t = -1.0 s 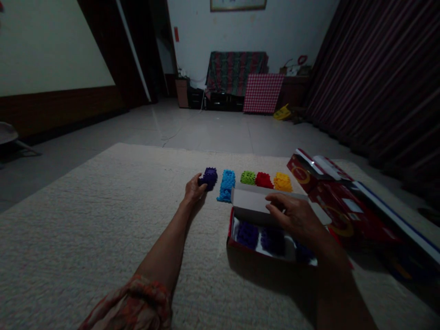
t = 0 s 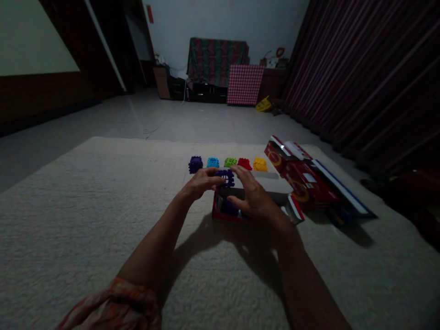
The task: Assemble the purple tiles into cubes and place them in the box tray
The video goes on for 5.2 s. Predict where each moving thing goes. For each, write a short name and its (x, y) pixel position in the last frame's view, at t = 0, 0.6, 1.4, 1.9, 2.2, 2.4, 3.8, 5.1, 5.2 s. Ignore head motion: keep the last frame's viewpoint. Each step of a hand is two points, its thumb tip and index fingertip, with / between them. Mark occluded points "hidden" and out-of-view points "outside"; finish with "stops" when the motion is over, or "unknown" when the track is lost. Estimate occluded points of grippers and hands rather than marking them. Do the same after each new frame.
purple toothed tile: hidden hidden (231, 190) (236, 180) (235, 182) (236, 185) (273, 210) (267, 209) (267, 209)
purple toothed tile: hidden hidden hidden hidden hidden hidden (224, 185) (232, 193) (233, 193)
purple toothed tile: (224, 178) (217, 182) (228, 188) (232, 180) (232, 182) (232, 185) (220, 174) (233, 179) (231, 178)
left hand: (226, 181)/(225, 175) (222, 184)/(220, 180) (232, 189)/(231, 184) (235, 169)/(236, 176) (233, 166)/(239, 172) (233, 170)/(240, 175) (221, 165)/(224, 162) (231, 171)/(235, 170) (229, 171)/(233, 169)
right hand: (231, 195)/(226, 167) (244, 208)/(238, 195) (237, 201)/(232, 176) (236, 189)/(235, 175) (236, 188)/(235, 174) (234, 189)/(233, 177) (279, 213)/(270, 206) (256, 186)/(251, 182) (243, 192)/(242, 182)

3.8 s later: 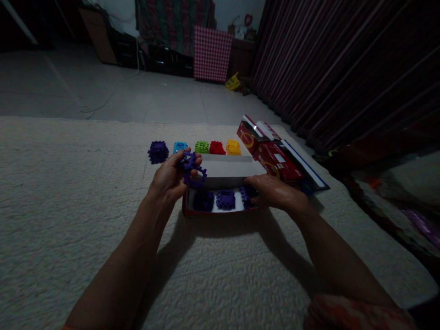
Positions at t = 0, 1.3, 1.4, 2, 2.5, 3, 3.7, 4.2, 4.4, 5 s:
purple toothed tile: (195, 176) (204, 185) (206, 184) (224, 181) (247, 193) (248, 197) hidden hidden hidden hidden
purple toothed tile: (188, 163) (204, 168) (203, 167) (197, 164) (199, 165) (201, 168) (208, 177) (210, 187) (212, 177) (225, 186)
left hand: (188, 151)/(192, 148) (202, 158)/(206, 156) (199, 158)/(204, 155) (196, 156)/(196, 155) (194, 157)/(198, 155) (198, 158)/(204, 156) (203, 155)/(215, 163) (208, 156)/(216, 163) (213, 162)/(218, 165) (224, 179)/(220, 159)
right hand: (254, 197)/(246, 191) (231, 173)/(226, 170) (218, 182)/(216, 171) (227, 191)/(220, 176) (253, 198)/(245, 186) (254, 190)/(248, 182) (216, 187)/(201, 169) (215, 187)/(201, 175) (220, 178)/(206, 172) (221, 193)/(216, 178)

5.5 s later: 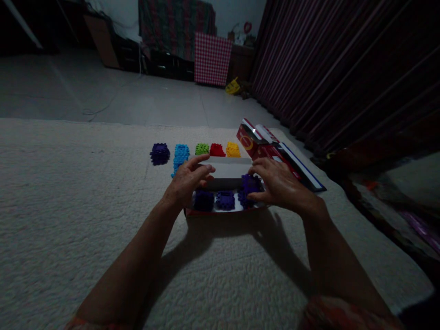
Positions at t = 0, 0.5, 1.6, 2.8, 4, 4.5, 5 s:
purple toothed tile: (251, 186) (250, 192) (243, 196) (242, 194) (245, 199) stops
left hand: (214, 167)/(211, 156) (204, 160)/(200, 151) (192, 156)/(189, 148) (191, 156)/(189, 149) unknown
right hand: (249, 194)/(247, 177) (253, 202)/(251, 184) (240, 208)/(240, 193) (241, 198)/(239, 194) (228, 179)/(225, 172) (230, 178)/(226, 170) (232, 173)/(229, 166)

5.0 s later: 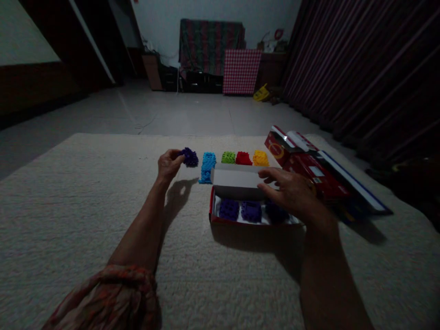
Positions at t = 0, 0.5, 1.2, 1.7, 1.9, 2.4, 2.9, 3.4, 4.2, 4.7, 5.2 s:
purple window tile: (190, 158) (233, 177) (241, 179) (246, 182) (259, 196) (255, 205) (249, 210) hidden hidden hidden hidden
purple window tile: (188, 157) (230, 177) (238, 179) (230, 180) (223, 174) (228, 180) (231, 188) (232, 198) (230, 206) stops
left hand: (186, 157)/(184, 154) (231, 176)/(229, 173) (238, 172)/(239, 173) (226, 176)/(229, 173) (219, 170)/(221, 165) (223, 175)/(225, 173) (228, 182)/(229, 181) (221, 174)/(224, 173) (184, 162)/(184, 159) unknown
right hand: (260, 183)/(256, 175) (237, 195)/(225, 166) (241, 188)/(238, 169) (245, 191)/(241, 175) (259, 204)/(254, 189) (257, 213)/(253, 202) (249, 198)/(245, 183) (237, 207)/(236, 197) (237, 207)/(235, 201) (239, 204)/(235, 198) (239, 203)/(235, 198)

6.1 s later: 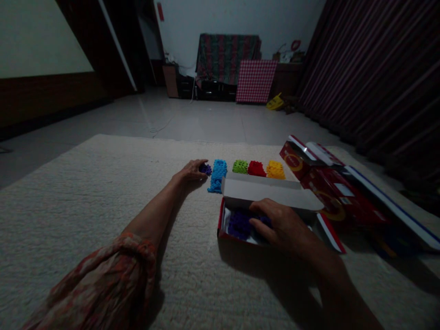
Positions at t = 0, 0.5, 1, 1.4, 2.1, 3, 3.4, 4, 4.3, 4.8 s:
solid purple tile: (204, 169) (200, 174) (196, 202) (195, 200) (195, 199) (238, 198) (242, 212) (238, 222) stops
solid purple tile: hidden hidden hidden hidden hidden (232, 200) (219, 188) (214, 185) (221, 191) (234, 198)
small stack of purple tiles: (206, 171) (201, 176) (196, 208) (197, 206) (201, 205) hidden hidden (198, 215) stops
left hand: (204, 176)/(208, 162) (200, 182)/(204, 168) (198, 213)/(203, 187) (199, 210)/(199, 185) (198, 206)/(199, 188) (243, 214)/(246, 184) (229, 201)/(232, 176) (222, 194)/(224, 172) (231, 202)/(234, 170) (240, 207)/(245, 179)
right hand: (254, 219)/(249, 214) (255, 219)/(250, 213) (245, 216)/(243, 211) (245, 215)/(243, 210) (245, 217)/(242, 211) (241, 202)/(242, 196) (248, 212)/(250, 205) (249, 218)/(250, 222) (246, 203)/(244, 205) (242, 201)/(240, 194)

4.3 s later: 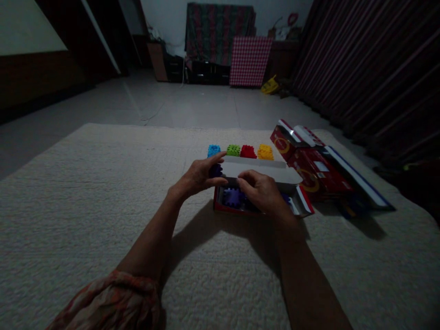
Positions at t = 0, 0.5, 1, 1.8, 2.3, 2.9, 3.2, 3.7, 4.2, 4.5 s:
solid purple tile: (216, 171) (227, 175) (254, 193) (254, 200) hidden hidden hidden hidden hidden hidden
purple tile with oval opening: hidden (221, 174) (203, 163) (221, 172) (232, 184) (238, 175) (238, 185) (234, 195) (231, 195) (230, 196)
left hand: (224, 180)/(226, 152) (232, 182)/(236, 159) (206, 156)/(208, 144) (222, 167)/(227, 154) (233, 171)/(237, 159) (235, 174)/(234, 173) (235, 178)/(236, 177) (199, 164)/(200, 162) (189, 180)/(191, 176) (200, 182)/(190, 180)
right hand: (237, 180)/(236, 182) (234, 178)/(232, 173) (260, 188)/(256, 186) (264, 189)/(263, 191) (231, 187)/(226, 176) (239, 184)/(241, 168) (239, 191)/(235, 174) (238, 200)/(235, 189) (235, 198)/(234, 189) (238, 195)/(235, 188)

